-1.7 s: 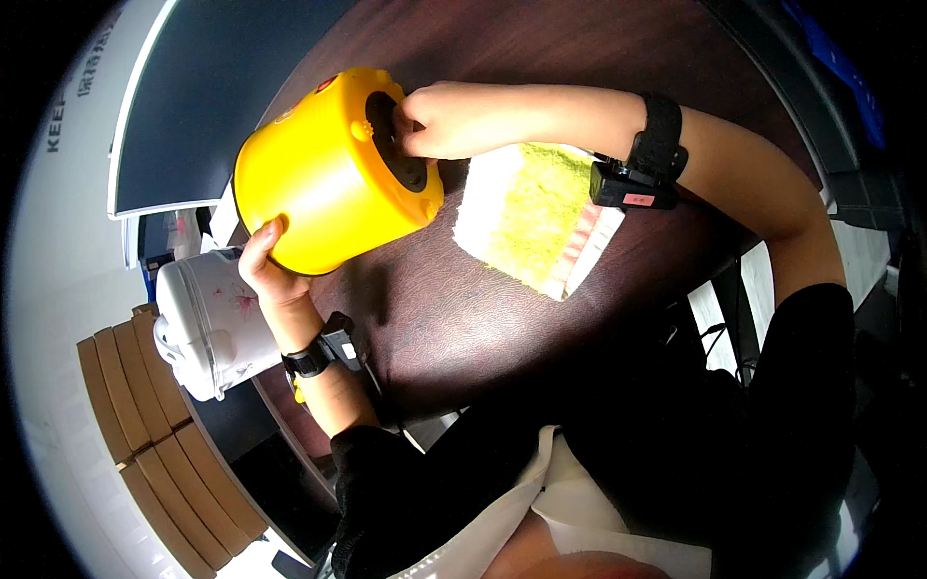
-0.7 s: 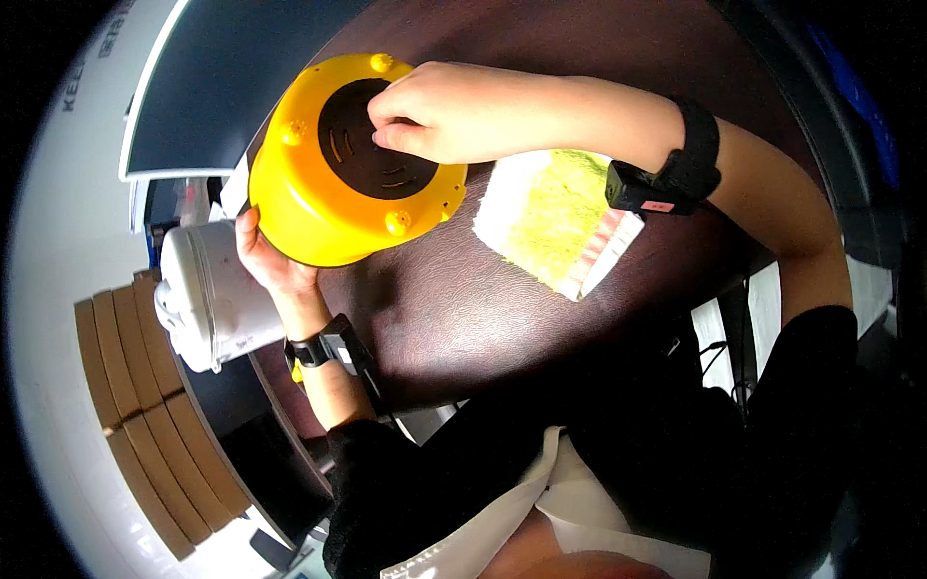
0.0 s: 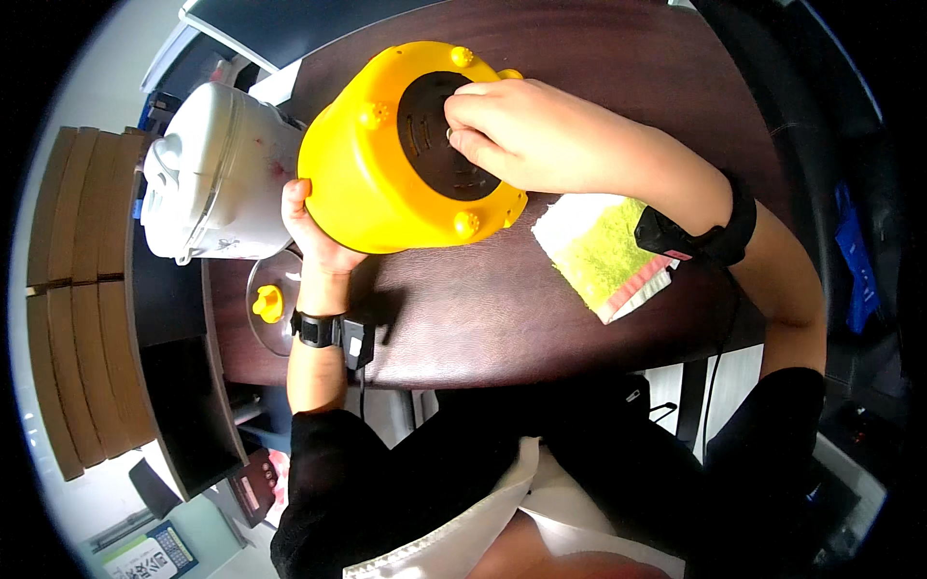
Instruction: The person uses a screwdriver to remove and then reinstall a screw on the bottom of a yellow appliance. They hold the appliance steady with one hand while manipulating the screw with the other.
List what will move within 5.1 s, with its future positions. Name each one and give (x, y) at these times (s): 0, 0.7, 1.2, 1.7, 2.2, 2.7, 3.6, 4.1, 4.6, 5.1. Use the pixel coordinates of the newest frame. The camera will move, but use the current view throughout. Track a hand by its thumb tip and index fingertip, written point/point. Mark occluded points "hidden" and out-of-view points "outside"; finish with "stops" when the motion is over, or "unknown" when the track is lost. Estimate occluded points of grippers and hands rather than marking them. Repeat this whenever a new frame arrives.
yellow electric cooking pot: (408, 148) (414, 145) (415, 146) (416, 145) (417, 146) (413, 149) (405, 154) (414, 125) (450, 111) (472, 90)
right hand: (459, 137)/(468, 133) (457, 131)/(459, 121) (454, 130)/(467, 123) (457, 124)/(457, 115) (443, 126)/(457, 119) (462, 140)/(468, 126) (475, 120)/(484, 118) (489, 134)/(449, 148) (501, 129)/(460, 141) (507, 124)/(471, 120)

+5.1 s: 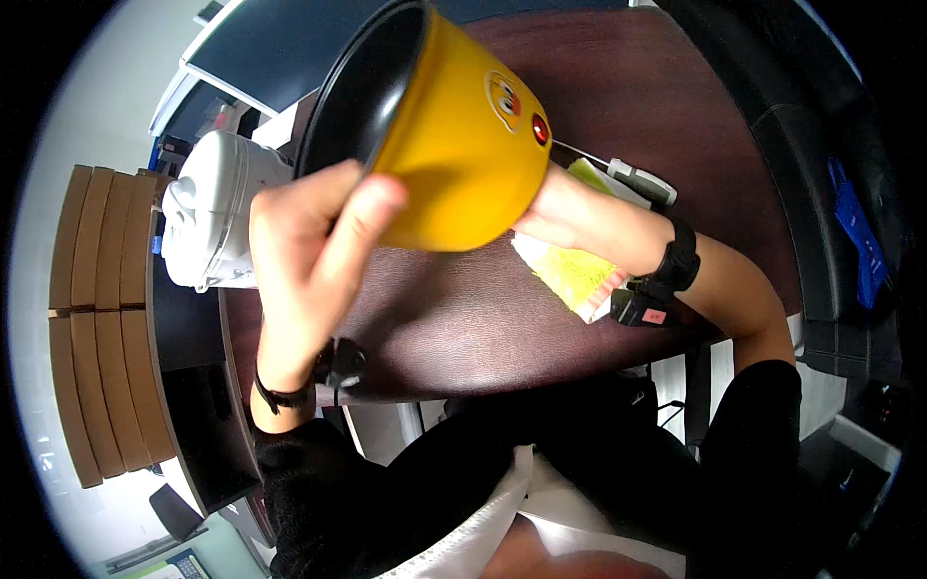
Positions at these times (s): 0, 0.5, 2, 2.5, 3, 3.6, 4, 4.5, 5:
yellow electric cooking pot: (427, 127) (447, 155) (301, 119) (335, 128) (376, 158) (367, 163) (367, 163) (381, 159) (393, 167)
metal screw with washer: hidden hidden hidden hidden (529, 177) (549, 174) (543, 173) (531, 146) (448, 151)
left hand: (410, 183)/(362, 232) (364, 149)/(397, 169) (196, 189)/(190, 177) (241, 161)/(245, 149) (291, 169)/(306, 165) (276, 184)/(295, 170) (274, 186)/(291, 170) (285, 189)/(307, 169) (296, 208)/(326, 180)
right hand: (470, 151)/(441, 152) (517, 90)/(469, 114) (444, 129)/(403, 150) (476, 129)/(464, 140) (516, 162)/(498, 157) (558, 152)/(551, 146) (554, 166)/(552, 160) (543, 150)/(547, 148) (461, 152)/(460, 150)

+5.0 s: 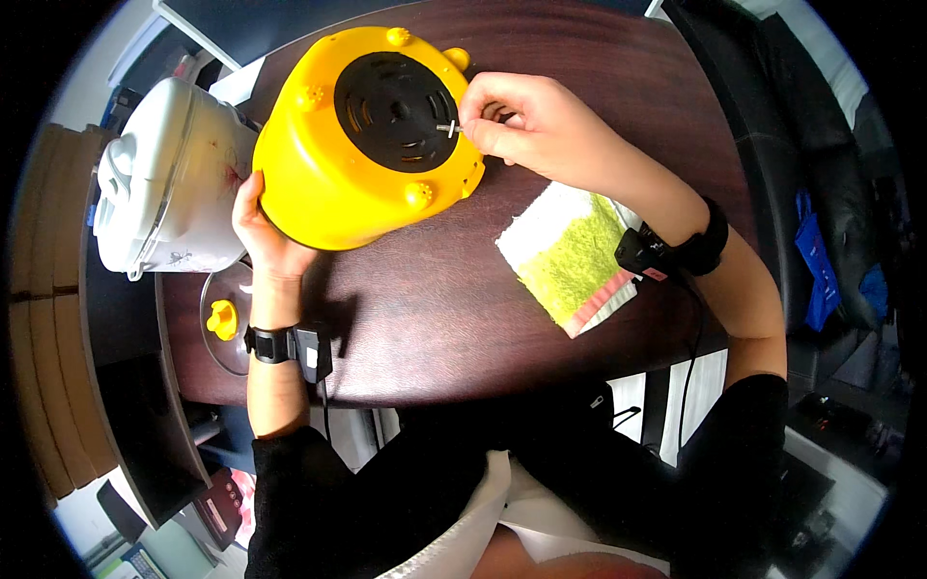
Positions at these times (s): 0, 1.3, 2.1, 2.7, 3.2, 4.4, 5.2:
yellow electric cooking pot: (369, 138) (350, 191) (351, 198) (349, 209) (364, 205) (384, 208) (399, 192)
metal screw with washer: (450, 129) (457, 251) (474, 175) (470, 213) (470, 211) (455, 271) (426, 199)
left hand: (248, 176)/(289, 144) (257, 229)/(295, 192) (262, 230)/(297, 199) (269, 225)/(304, 198) (265, 218)/(298, 192) (264, 215)/(293, 196) (281, 149)/(319, 143)
right hand: (467, 134)/(465, 131) (486, 247)/(493, 232) (499, 186)/(492, 175) (497, 216)/(502, 203) (488, 227)/(497, 210) (475, 273)/(494, 256) (447, 208)/(455, 201)

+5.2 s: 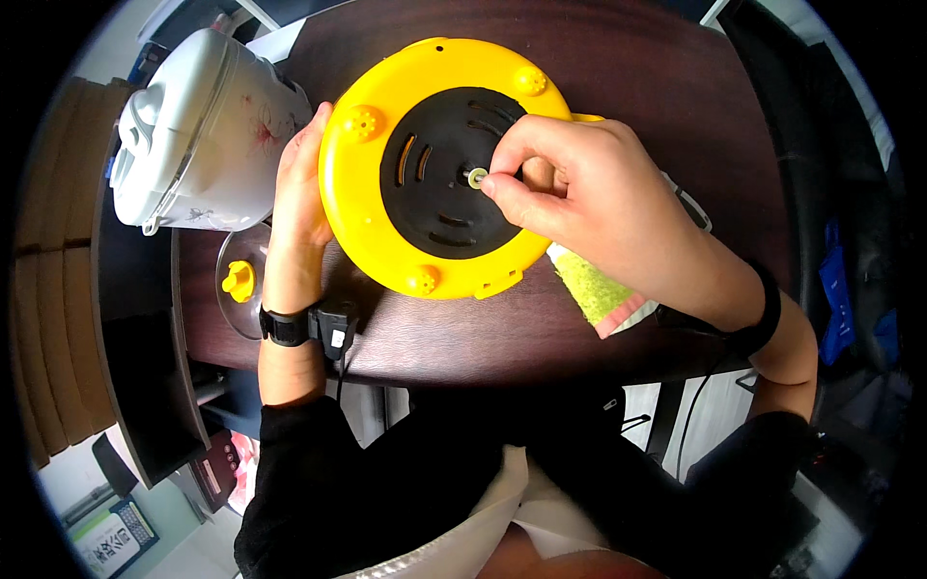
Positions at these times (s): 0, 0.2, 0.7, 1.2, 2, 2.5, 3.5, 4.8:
right hand: (498, 190)/(508, 184) (490, 186)/(506, 181) (485, 188)/(499, 181) (490, 192)/(498, 178) (488, 180)/(500, 173) (489, 185)/(496, 176) (500, 194)/(490, 167) (508, 185)/(500, 160)

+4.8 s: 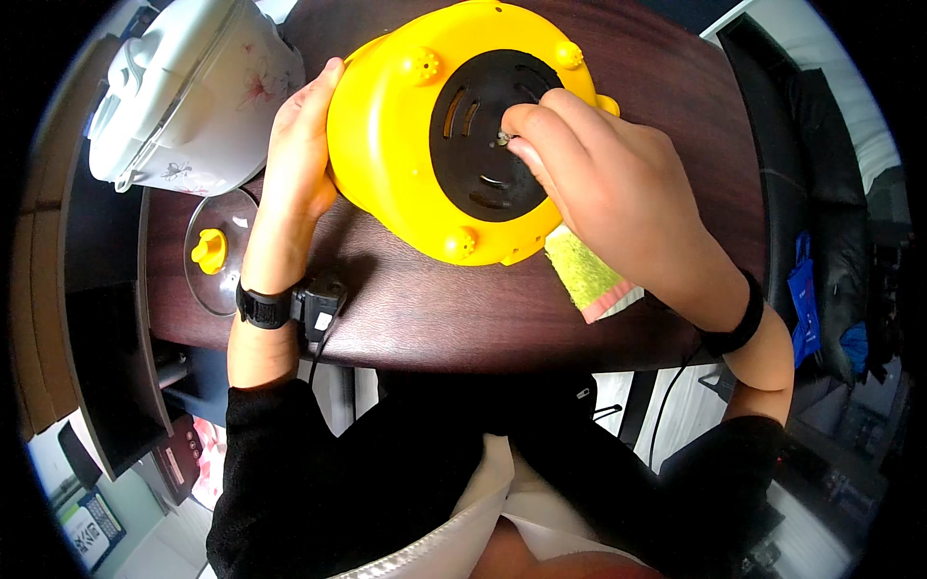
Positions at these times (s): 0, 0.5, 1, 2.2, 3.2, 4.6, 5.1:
gray-handled screwdriver: hidden hidden (654, 180) (634, 163) (691, 215) (695, 238) (684, 244)
right hand: (522, 157)/(518, 130) (515, 150)/(524, 132) (648, 191)/(673, 185) (592, 197)/(626, 164) (716, 263)/(718, 216) (725, 293)/(727, 233) (709, 302)/(706, 268)

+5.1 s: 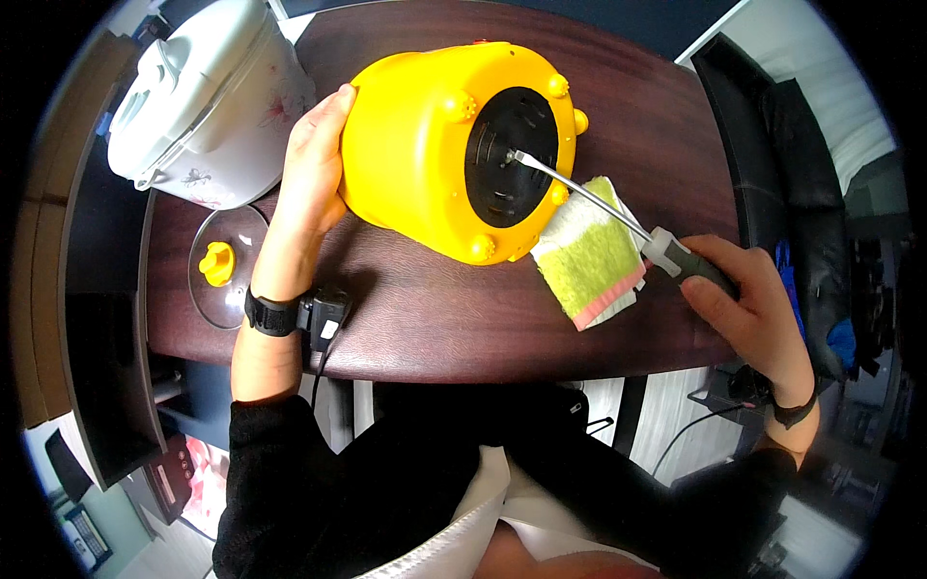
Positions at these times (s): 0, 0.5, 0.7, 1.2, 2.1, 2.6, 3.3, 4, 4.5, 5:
gray-handled screwdriver: (660, 246) (672, 244) (682, 238) (672, 247) (668, 241) (670, 238) (670, 230) (675, 233) (677, 235) (675, 241)
right hand: (686, 291)/(681, 265) (703, 295)/(703, 242) (716, 295)/(710, 236) (716, 316)/(726, 257) (713, 310)/(739, 260) (706, 323)/(740, 258) (716, 301)/(731, 241) (719, 299)/(737, 244) (720, 304)/(737, 244) (707, 314)/(735, 247)

